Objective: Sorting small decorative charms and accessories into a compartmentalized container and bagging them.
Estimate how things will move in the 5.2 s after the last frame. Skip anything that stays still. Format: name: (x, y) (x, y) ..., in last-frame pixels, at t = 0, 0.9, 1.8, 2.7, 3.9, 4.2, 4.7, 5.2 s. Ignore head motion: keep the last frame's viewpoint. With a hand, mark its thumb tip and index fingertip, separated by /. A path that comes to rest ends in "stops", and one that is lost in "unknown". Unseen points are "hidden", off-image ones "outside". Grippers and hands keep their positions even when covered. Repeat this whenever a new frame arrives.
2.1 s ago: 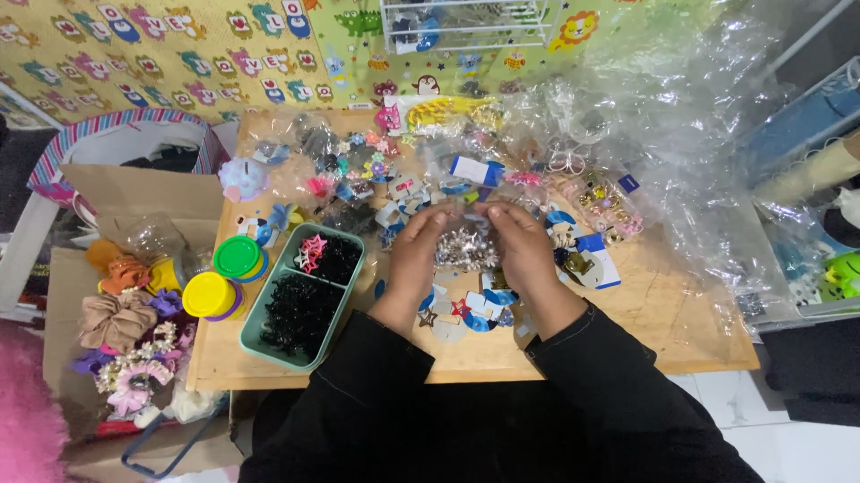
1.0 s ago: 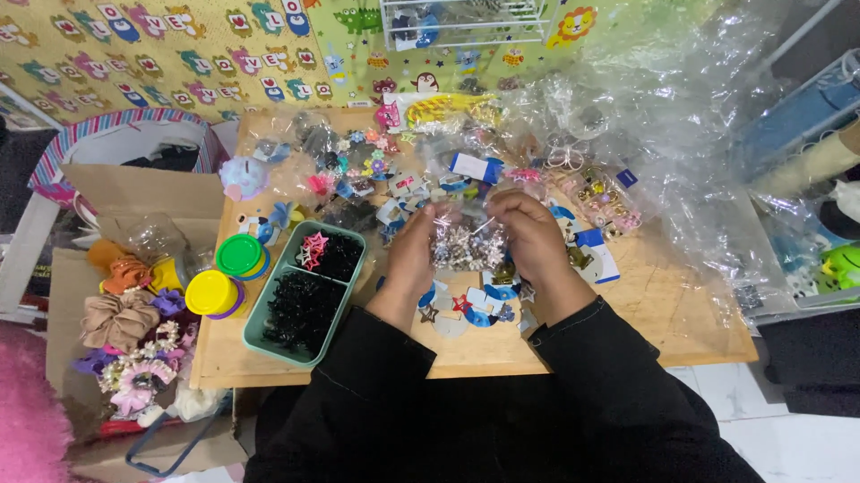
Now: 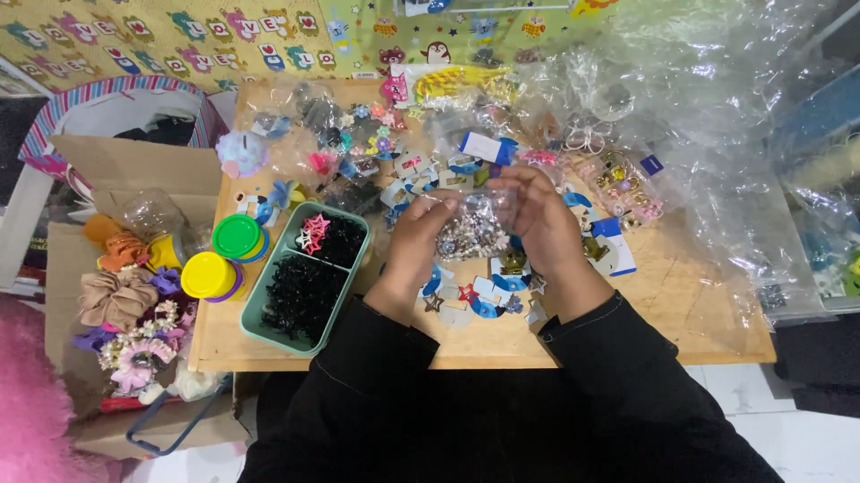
clear bag of pearl and silver charms: (474, 227) (474, 227) (460, 213) (464, 222) (465, 233) (467, 236) (471, 231) (486, 191)
left hand: (454, 197)/(458, 191) (446, 194)/(458, 184) (502, 230)/(455, 174) (444, 192)/(446, 184) (432, 203)/(436, 199) (459, 208)/(440, 202) (436, 204)/(440, 201) (395, 230)/(375, 189)
right hand: (530, 189)/(505, 173) (504, 193)/(492, 192) (485, 218)/(460, 194) (497, 200)/(491, 194) (487, 204)/(471, 204) (472, 212)/(467, 214) (500, 206)/(481, 207) (523, 138)/(503, 155)

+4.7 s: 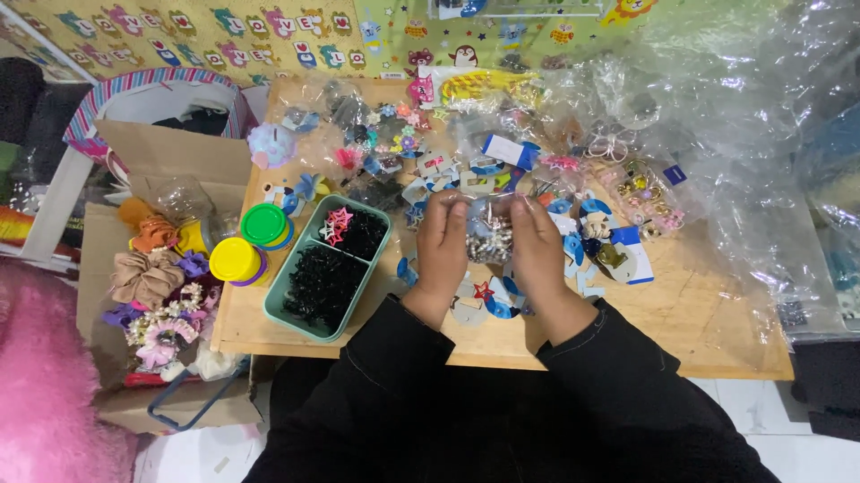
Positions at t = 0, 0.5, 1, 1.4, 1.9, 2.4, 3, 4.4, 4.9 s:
clear bag of pearl and silver charms: (489, 232) (505, 194) (386, 123) (393, 118) stops
left hand: (457, 204)/(461, 201) (417, 226)/(399, 186) (385, 219)/(389, 185) (391, 212)/(394, 187) (412, 195)/(419, 181) (426, 200)/(439, 186) (425, 198)/(438, 186) (416, 199)/(427, 188) (418, 203)/(429, 190)
right hand: (520, 208)/(500, 208) (546, 142)/(525, 158) (384, 112)/(400, 90) (415, 125)/(420, 102) (553, 289)/(542, 251) (566, 198)/(571, 166) (629, 160)/(629, 152) (630, 103)/(620, 93) (704, 62)/(690, 45)

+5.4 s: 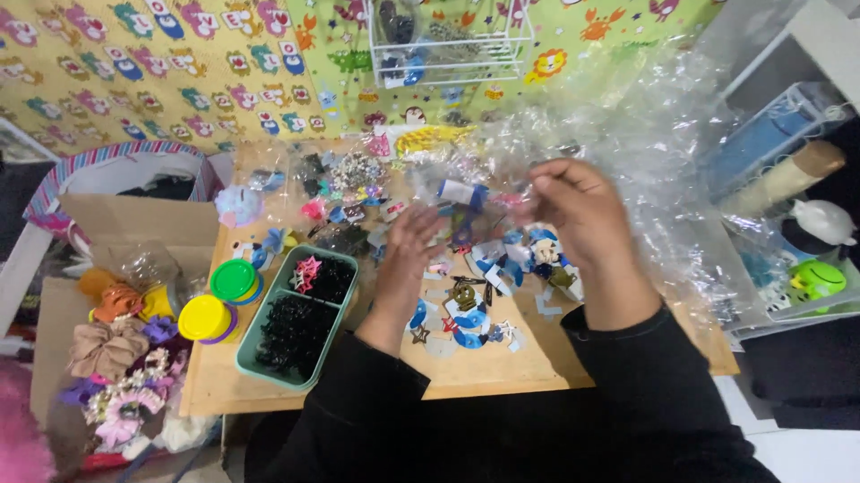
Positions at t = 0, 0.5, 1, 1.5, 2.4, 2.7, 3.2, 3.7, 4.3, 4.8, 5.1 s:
small empty clear plastic bag: (481, 199) (451, 230) (457, 237) (467, 258) (459, 233) (455, 234) (448, 241) (457, 241) (473, 247) (479, 223) (464, 224)
left hand: (415, 228)/(418, 203) (415, 222)/(424, 216) (411, 223)/(420, 214) (457, 258)/(458, 245) (460, 250)/(443, 215) (426, 232)/(427, 215) (421, 232)/(425, 221) (461, 251)/(448, 212) (465, 266)/(468, 216) (449, 245)/(428, 199) (446, 245)/(414, 198)
right hand: (540, 179)/(533, 172) (487, 217)/(483, 193) (490, 210)/(486, 214) (482, 236)/(482, 240) (484, 219)/(484, 216) (478, 228)/(480, 228) (481, 235)/(465, 234) (485, 244)/(474, 248) (482, 261)/(479, 269) (535, 218)/(544, 196) (477, 234)/(475, 229)

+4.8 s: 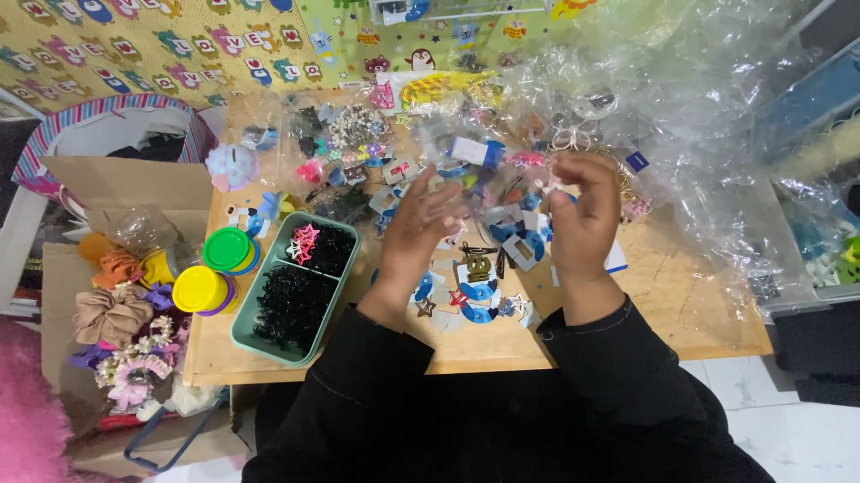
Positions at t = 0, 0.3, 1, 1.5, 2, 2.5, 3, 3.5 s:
small empty clear plastic bag: (486, 195) (470, 193) (471, 199) (474, 211) (485, 209) (489, 201) (441, 197) (435, 201)
left hand: (452, 218)/(430, 165) (449, 218)/(414, 163) (419, 196)/(427, 180) (457, 226)/(458, 197) (464, 237)/(467, 195) (462, 221)/(457, 191) (442, 210)/(416, 178) (430, 209)/(406, 182)
right hand: (552, 191)/(564, 163) (485, 205)/(484, 199) (505, 193)/(519, 170) (476, 222)/(474, 216) (490, 233)/(485, 231) (492, 235)/(477, 236) (533, 236)/(532, 225) (499, 279)/(482, 247)

